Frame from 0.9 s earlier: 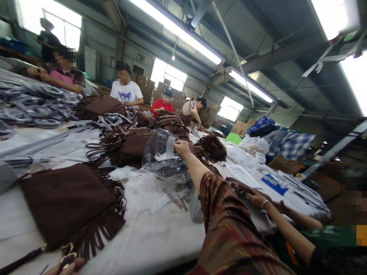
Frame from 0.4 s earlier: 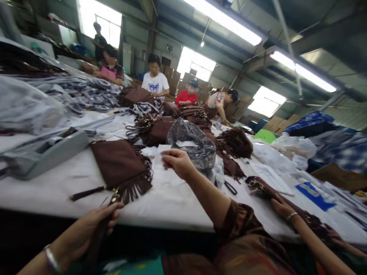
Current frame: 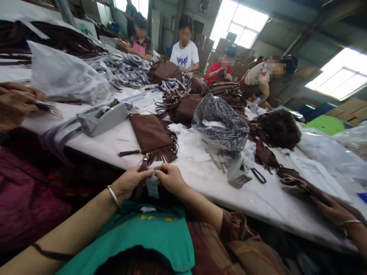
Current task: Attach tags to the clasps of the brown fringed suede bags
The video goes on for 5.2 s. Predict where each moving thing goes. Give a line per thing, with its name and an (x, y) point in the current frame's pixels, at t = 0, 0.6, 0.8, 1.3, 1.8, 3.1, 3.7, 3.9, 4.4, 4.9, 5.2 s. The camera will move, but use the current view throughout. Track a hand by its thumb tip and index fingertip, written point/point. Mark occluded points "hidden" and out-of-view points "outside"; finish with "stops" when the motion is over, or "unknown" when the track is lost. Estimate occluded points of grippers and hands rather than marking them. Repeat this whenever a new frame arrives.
long translucent plastic sleeve: (153, 186) (157, 176) (156, 177) (160, 187) (157, 194) (154, 194) (132, 196) (129, 201) (133, 187) (136, 179) (132, 182)
left hand: (155, 171)/(152, 172) (154, 172)/(151, 174) (154, 172)/(152, 174) (145, 189)/(146, 190) (153, 170)/(151, 171) (152, 167)/(150, 171) (143, 179)/(143, 184) (141, 174)/(143, 179) (144, 163)/(149, 167) (147, 158)/(151, 159) (143, 164)/(144, 165)
right hand: (156, 170)/(155, 171) (165, 168)/(168, 184) (156, 162)/(159, 174) (156, 180)/(160, 183) (153, 186)/(152, 187) (149, 172)/(152, 177) (150, 165)/(143, 157) (151, 165)/(142, 158) (151, 161)/(144, 156) (151, 161)/(145, 158) (147, 160)/(146, 162)

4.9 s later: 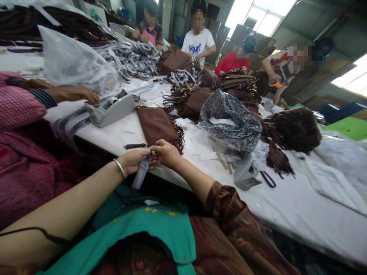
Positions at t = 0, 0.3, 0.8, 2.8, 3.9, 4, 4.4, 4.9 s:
long translucent plastic sleeve: (141, 173) (137, 175) hidden (137, 181) hidden hidden hidden (131, 182)
left hand: (153, 152)/(156, 154) (148, 158)/(150, 159) (149, 159)/(145, 163) (152, 161)/(150, 167) (144, 164)/(143, 158) (144, 164)/(143, 157) (143, 160)/(144, 162) (145, 159)/(145, 162)
right hand: (157, 155)/(150, 151) (153, 154)/(151, 155) (149, 153)/(149, 154) (242, 187)/(242, 192) (146, 159)/(149, 164) (145, 158)/(148, 164) (148, 162)/(145, 162) (145, 161)/(145, 160)

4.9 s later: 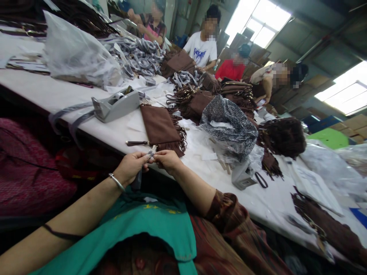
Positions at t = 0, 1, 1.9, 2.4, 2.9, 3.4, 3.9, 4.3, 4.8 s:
brown fringed suede bag: (161, 127) (163, 127) (163, 129) (171, 128) (172, 128) (174, 128) (172, 128) stops
long translucent plastic sleeve: (138, 178) (136, 182) (164, 179) (166, 170) (169, 176) (171, 182) stops
short translucent plastic sleeve: hidden hidden hidden hidden hidden (217, 154) (186, 150) (178, 159) (181, 168)
left hand: (154, 156)/(152, 158) (151, 160)/(152, 160) (148, 151)/(147, 153) (165, 153)/(160, 153) unknown
right hand: (152, 157)/(152, 157) (151, 155)/(151, 156) (155, 161)/(155, 162) (169, 155)/(170, 150) (214, 158)/(210, 157) (215, 153)/(213, 153) (197, 152)/(194, 155) (184, 168)/(182, 165) (179, 158)/(178, 161)

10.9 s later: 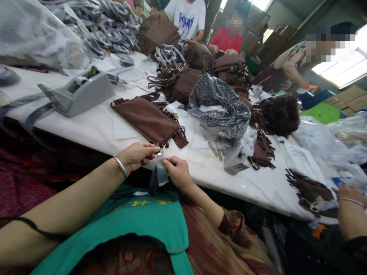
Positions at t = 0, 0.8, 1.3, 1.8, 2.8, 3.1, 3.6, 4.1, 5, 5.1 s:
short translucent plastic sleeve: (162, 171) (166, 159) (163, 154) (163, 161) (162, 165) (162, 165) (161, 167) (155, 171) (155, 160) (155, 157)
right hand: (164, 161)/(162, 164) (168, 150)/(168, 153) (164, 150)/(164, 155) (163, 156)/(164, 159) (160, 157)/(164, 162) (162, 156)/(165, 161) (160, 155)/(163, 161) (155, 157)/(159, 162) (156, 150)/(159, 156) (156, 148)/(159, 155)

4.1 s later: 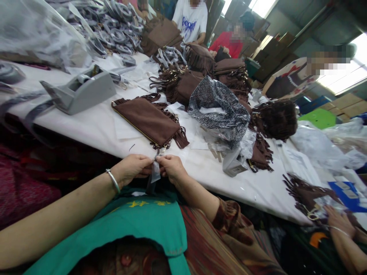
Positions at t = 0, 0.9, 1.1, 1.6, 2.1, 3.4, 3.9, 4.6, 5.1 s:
short translucent plastic sleeve: (155, 170) (155, 159) (155, 157) (155, 146) (144, 150) hidden hidden (152, 150) (148, 151)
left hand: (159, 160)/(156, 166) (163, 152)/(160, 157) (164, 152)/(161, 158) (157, 148)/(155, 149) (153, 154)/(150, 155) unknown
right hand: (156, 156)/(159, 162) (156, 150)/(159, 156) (156, 148)/(159, 155) (163, 143)/(159, 141) (149, 147)/(147, 149) (253, 159)/(250, 161) unknown

